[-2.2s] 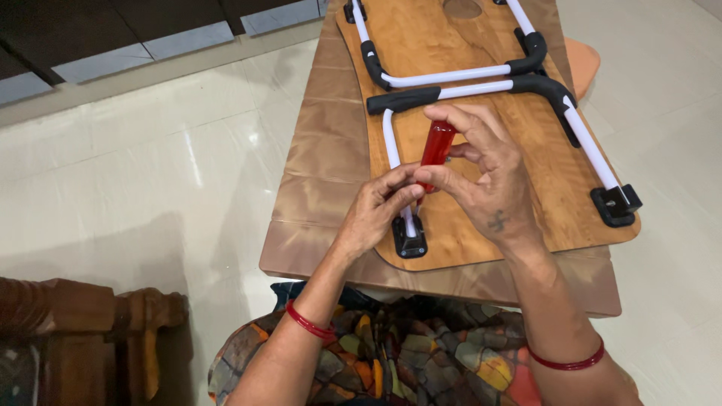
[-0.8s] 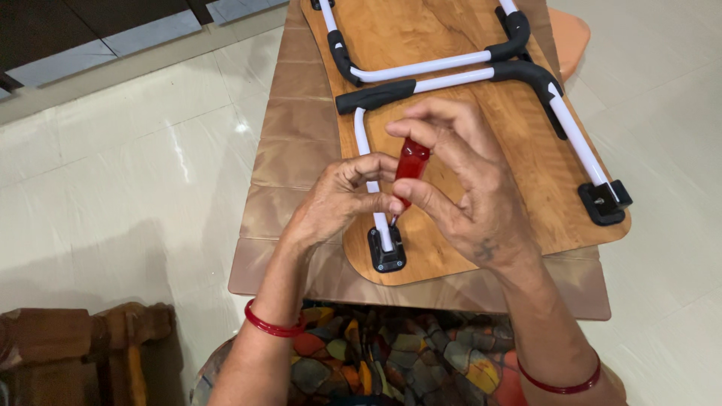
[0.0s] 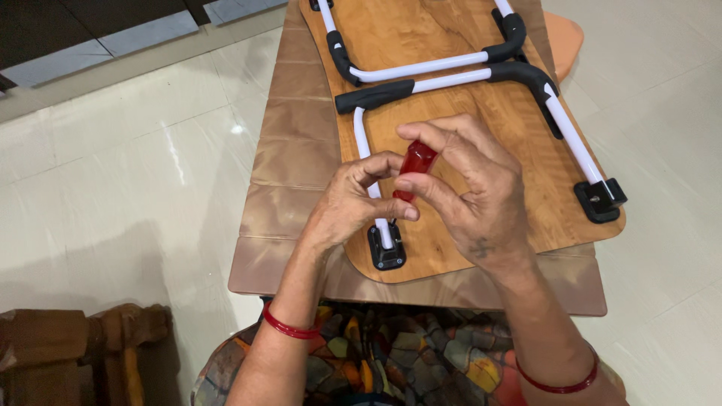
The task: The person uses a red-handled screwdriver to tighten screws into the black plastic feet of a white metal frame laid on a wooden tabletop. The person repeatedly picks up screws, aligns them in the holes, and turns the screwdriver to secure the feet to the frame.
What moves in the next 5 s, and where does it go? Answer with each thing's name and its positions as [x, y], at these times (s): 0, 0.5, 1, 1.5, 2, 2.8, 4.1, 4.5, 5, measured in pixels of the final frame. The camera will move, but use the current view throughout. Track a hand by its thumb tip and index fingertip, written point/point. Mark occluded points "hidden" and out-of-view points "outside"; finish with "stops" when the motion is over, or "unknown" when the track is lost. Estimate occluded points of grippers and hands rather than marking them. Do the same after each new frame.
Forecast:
left hand: [415, 213]/[417, 178] [409, 205]/[409, 166] [407, 197]/[409, 158] [409, 201]/[409, 164] [413, 195]/[417, 166] [426, 212]/[419, 164] [403, 198]/[418, 165] [407, 199]/[414, 165] [415, 211]/[412, 159]
right hand: [396, 181]/[405, 130] [388, 182]/[397, 131] [393, 187]/[399, 132] [400, 194]/[402, 132] [413, 178]/[410, 111] [398, 183]/[409, 119] [410, 172]/[403, 127] [403, 176]/[398, 135] [392, 185]/[387, 143]

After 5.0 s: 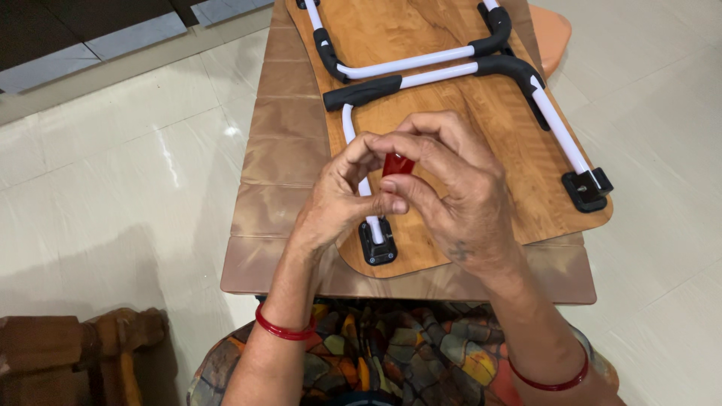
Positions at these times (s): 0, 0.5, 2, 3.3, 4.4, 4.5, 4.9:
red-handled screwdriver: [396, 168] [399, 163] [392, 168] [415, 160] [432, 158] stops
left hand: [406, 207]/[402, 156] [402, 199]/[403, 159] [398, 201]/[397, 159] [392, 206]/[399, 162] [397, 215]/[393, 209] [395, 218]/[391, 212] [394, 211]/[392, 210]
right hand: [382, 181]/[376, 139] [385, 175]/[382, 130] [379, 188]/[378, 134] [397, 173]/[405, 122] [409, 170]/[420, 118] stops

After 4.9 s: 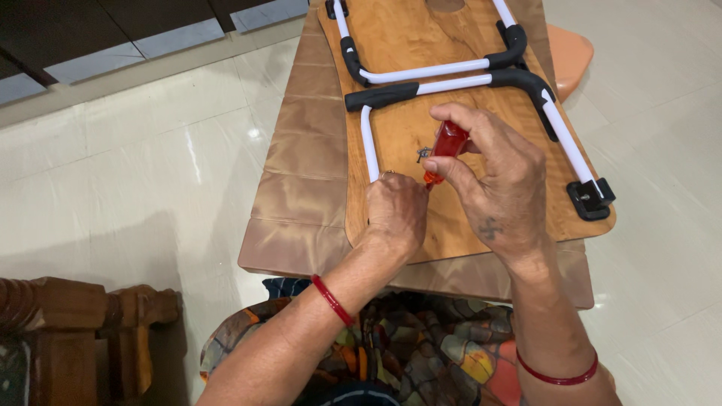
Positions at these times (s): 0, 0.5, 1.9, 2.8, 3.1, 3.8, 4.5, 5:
red-handled screwdriver: [446, 148] [441, 148] [385, 157] [383, 154] [382, 154] [382, 154] [356, 155] [357, 147]
wooden folding lap table with white legs: [459, 97] [461, 95] [427, 97] stops
left hand: [405, 206]/[403, 206] [421, 241]/[383, 167] [367, 249]/[349, 179] [368, 250]/[351, 181] [369, 249]/[350, 180] [370, 249]/[351, 181] [352, 194]/[346, 137] [378, 182]/[358, 121]
right hand: [422, 159]/[435, 110] [420, 158]/[435, 111] [368, 173]/[381, 123] [367, 170]/[375, 122] [365, 171]/[374, 123] [366, 171]/[374, 124] [342, 171]/[341, 113] [343, 169]/[340, 112]

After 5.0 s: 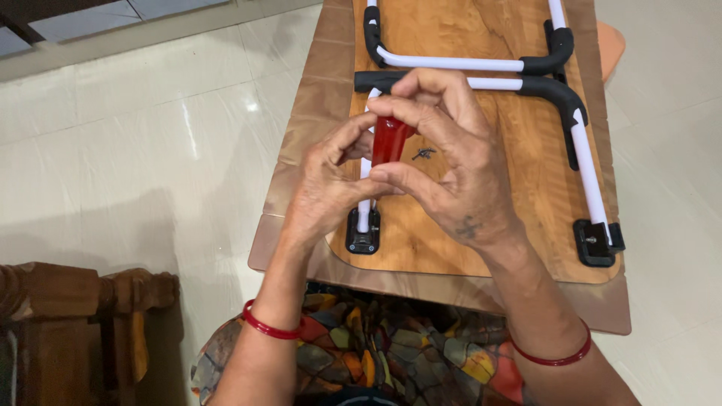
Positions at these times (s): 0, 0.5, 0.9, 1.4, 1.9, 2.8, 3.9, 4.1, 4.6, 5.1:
red-handled screwdriver: [387, 149] [391, 152] [390, 162] [397, 159] [411, 160] [412, 163] [413, 162] [415, 163] [370, 158] [440, 127]
left hand: [403, 186]/[386, 116] [396, 188]/[395, 133] [391, 186]/[405, 150] [397, 196]/[404, 146] [404, 196]/[414, 151] [413, 197]/[415, 153] [414, 210]/[418, 158] [406, 202]/[421, 169] [409, 203]/[410, 170] [368, 193]/[388, 146]
right hand: [374, 177]/[379, 114] [392, 162]/[386, 112] [394, 154]/[378, 126] [401, 161]/[392, 127] [401, 167]/[401, 126] [411, 171]/[401, 132] [396, 175]/[396, 121] [403, 174]/[401, 114] [380, 178]/[376, 139] [422, 139]/[427, 138]

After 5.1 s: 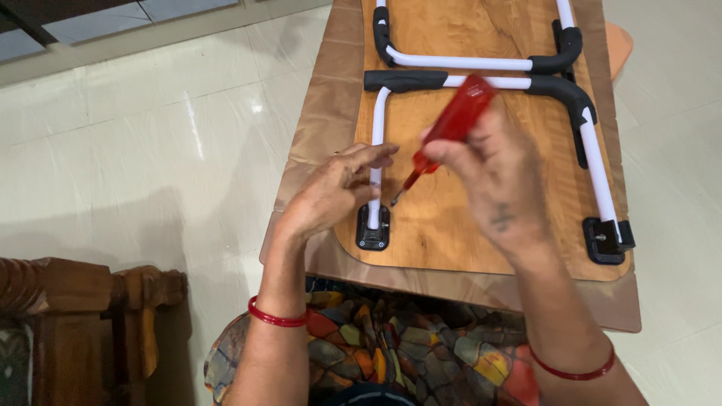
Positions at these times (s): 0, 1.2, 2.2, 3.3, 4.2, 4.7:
red-handled screwdriver: [451, 125] [484, 120] [491, 124] [488, 124] [480, 127] [479, 128]
left hand: [378, 191]/[398, 145] [382, 198]/[383, 190] [379, 196]/[384, 187] [380, 198]/[375, 189] [377, 199]/[380, 204] [377, 193]/[385, 196]
right hand: [433, 137]/[437, 136] [457, 135]/[477, 104] [464, 139]/[485, 105] [459, 140]/[477, 108] [453, 145]/[471, 113] [451, 146]/[467, 113]

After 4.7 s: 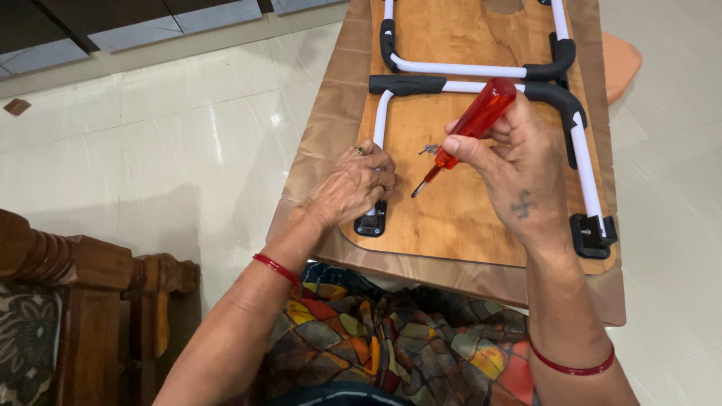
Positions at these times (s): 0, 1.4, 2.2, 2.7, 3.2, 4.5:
red-handled screwdriver: [475, 121] [428, 135] [424, 135] [408, 144] [421, 144] [404, 157]
left hand: [382, 187]/[390, 191] [378, 177]/[388, 168] [377, 176]/[390, 171] [377, 190]/[397, 139] [403, 189]/[412, 141] [419, 198]/[414, 162]
right hand: [448, 137]/[464, 108] [409, 153]/[422, 127] [404, 152]/[417, 126] [390, 166]/[411, 125] [390, 148]/[410, 94] [391, 149]/[389, 122]

